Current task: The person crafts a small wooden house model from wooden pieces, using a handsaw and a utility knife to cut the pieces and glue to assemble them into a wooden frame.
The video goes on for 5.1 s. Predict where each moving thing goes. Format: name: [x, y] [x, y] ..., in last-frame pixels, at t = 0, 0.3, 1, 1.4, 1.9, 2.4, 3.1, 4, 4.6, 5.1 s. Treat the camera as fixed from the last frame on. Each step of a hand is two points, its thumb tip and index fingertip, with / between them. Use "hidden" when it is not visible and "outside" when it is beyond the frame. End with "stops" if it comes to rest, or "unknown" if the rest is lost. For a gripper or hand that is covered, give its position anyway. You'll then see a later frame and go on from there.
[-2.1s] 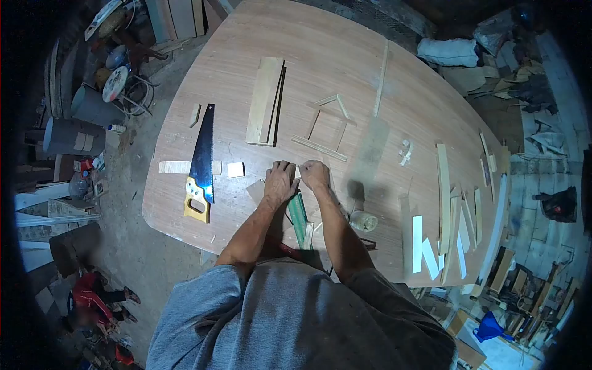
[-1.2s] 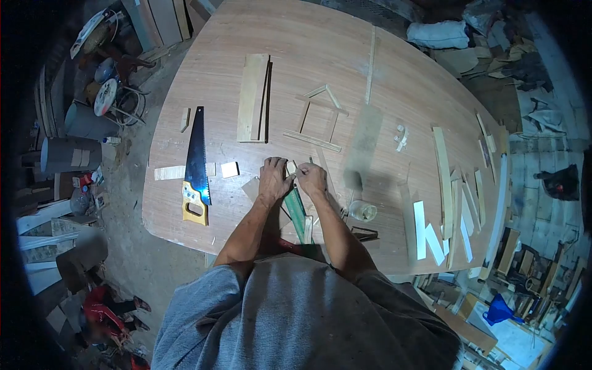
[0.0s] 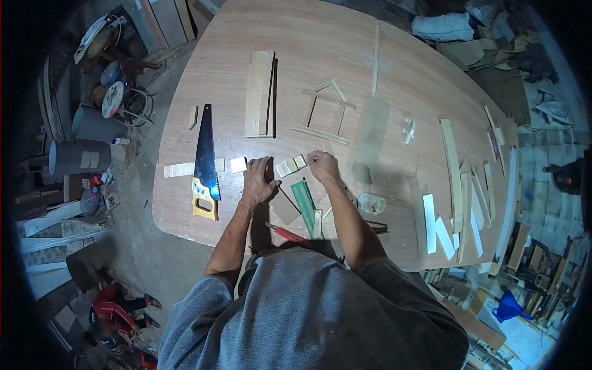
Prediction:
small thin wooden strip: [302, 161] [302, 161] [302, 161] [287, 176] [331, 224] [331, 226] [348, 228] [375, 224] [379, 230] [380, 236]
wooden glue applicator stick: [376, 203] [376, 203] [376, 203] [376, 203] [376, 203] [379, 200] [377, 197] [396, 216] [395, 226] [399, 227]
left hand: [278, 184]/[268, 157] [291, 179]/[282, 157] [284, 182]/[275, 162] [285, 180]/[280, 173] [332, 222]/[333, 220] [332, 228]/[331, 220] [349, 234]/[346, 219] [373, 227]/[374, 221] [378, 235]/[379, 227] [378, 238]/[379, 232]
right hand: [310, 158]/[310, 156] [302, 161]/[305, 159] [303, 161]/[306, 160] [318, 165]/[319, 165] [334, 228]/[335, 223] [384, 217]/[380, 211] [387, 204]/[385, 199] [416, 238]/[417, 230] [413, 251]/[413, 248] [415, 254]/[418, 247]

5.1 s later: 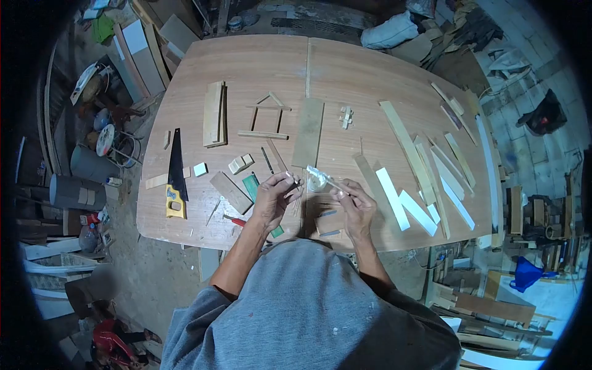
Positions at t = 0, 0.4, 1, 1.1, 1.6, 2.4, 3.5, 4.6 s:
wooden glue applicator stick: [327, 180] [310, 176] [303, 177] [311, 172] [313, 180] [312, 174] [319, 182] [331, 178]
left hand: [291, 180]/[293, 177] [278, 171]/[283, 172] [276, 174]/[280, 173] [276, 175]/[281, 174] [285, 177]/[285, 172] [288, 182]/[293, 179] [292, 187]/[295, 189] [291, 183]/[295, 181]
right hand: [340, 194]/[339, 185] [320, 195]/[321, 183] [316, 195]/[317, 186] [320, 193]/[321, 184] [327, 198]/[327, 188] [329, 189]/[327, 180] [336, 193]/[333, 185] [347, 189]/[343, 180]

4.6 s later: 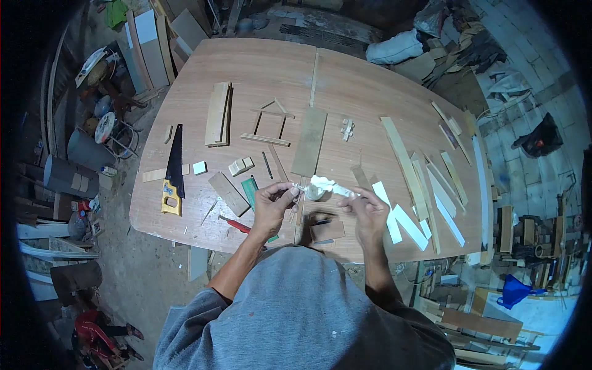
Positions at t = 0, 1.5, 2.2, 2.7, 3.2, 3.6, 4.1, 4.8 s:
small thin wooden strip: [299, 187] [273, 191] [287, 192] [285, 193] [289, 198] [285, 198] [279, 190] [285, 191]
wooden glue applicator stick: [332, 187] [323, 187] hidden hidden hidden hidden hidden [319, 188]
left hand: [295, 189]/[298, 187] [269, 191]/[271, 188] [284, 191]/[287, 191] [281, 193]/[284, 193] [285, 197]/[289, 196] [282, 197]/[285, 195] [275, 192]/[281, 193] [284, 193]/[285, 192]
right hand: [349, 199]/[346, 189] [330, 185]/[330, 181] [304, 200]/[281, 182] [311, 205]/[289, 194] [308, 203]/[287, 191] [310, 206]/[289, 195] [308, 216]/[294, 195] [313, 207]/[299, 182]

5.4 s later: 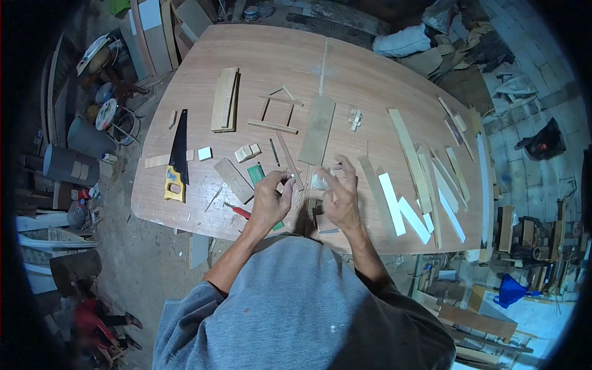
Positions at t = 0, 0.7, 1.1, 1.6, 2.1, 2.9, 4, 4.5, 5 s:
small thin wooden strip: [291, 177] [274, 180] [272, 178] [273, 175] [275, 179] [278, 178] [269, 178] [270, 176] [275, 176]
left hand: [291, 180]/[289, 176] [271, 180]/[274, 182] [268, 179]/[271, 179] [270, 177]/[274, 177] [274, 180]/[276, 182] [276, 179]/[278, 181] [265, 181]/[269, 180] [266, 179]/[270, 178] [272, 177]/[275, 178]
right hand: [331, 190]/[318, 169] [331, 189]/[328, 182] [329, 186]/[329, 180] [305, 191]/[304, 184] [286, 188]/[277, 176] [295, 200]/[285, 180] [330, 189]/[331, 175] [327, 189]/[325, 179] [291, 192]/[289, 182]

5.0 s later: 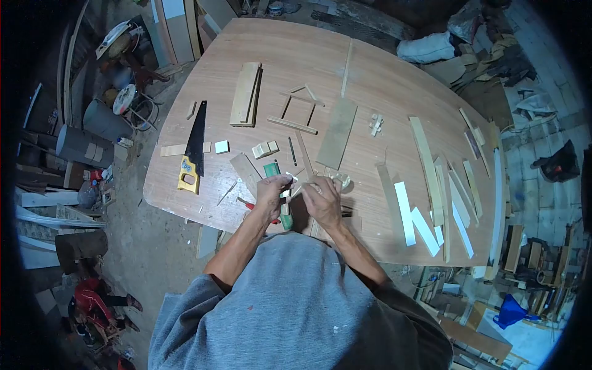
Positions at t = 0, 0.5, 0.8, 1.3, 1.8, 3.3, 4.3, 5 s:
small thin wooden strip: [291, 177] [282, 186] [285, 168] [276, 149] [278, 149] [278, 148] [275, 146] [275, 144]
left hand: [289, 177]/[291, 179] [280, 180]/[281, 182] [274, 179]/[275, 183] [266, 155]/[261, 137] [271, 154]/[269, 139] [276, 151]/[272, 138] [270, 155]/[268, 140] [269, 156]/[269, 140]
right hand: [306, 194]/[305, 185] [289, 192]/[288, 185] [286, 172]/[288, 168] [278, 147]/[280, 148] [278, 149]/[279, 149] [281, 151]/[282, 149] [275, 145]/[277, 147] [274, 143]/[276, 145]

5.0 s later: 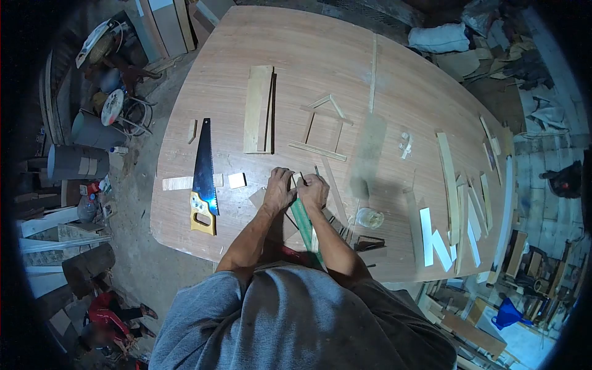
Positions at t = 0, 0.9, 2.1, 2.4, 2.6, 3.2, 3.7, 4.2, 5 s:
left hand: [294, 190]/[293, 172] [295, 190]/[293, 171] [300, 189]/[297, 172] [301, 189]/[297, 172] [300, 189]/[297, 172] [281, 195]/[279, 169] [293, 192]/[292, 167] [282, 194]/[278, 167] [266, 234]/[260, 234]
right hand: [301, 179]/[303, 180] [300, 176]/[302, 176] [311, 187]/[307, 166] [312, 190]/[307, 169] [314, 196]/[309, 176] [304, 188]/[297, 164] [305, 196]/[304, 166] [313, 196]/[316, 182] [329, 248]/[336, 251]

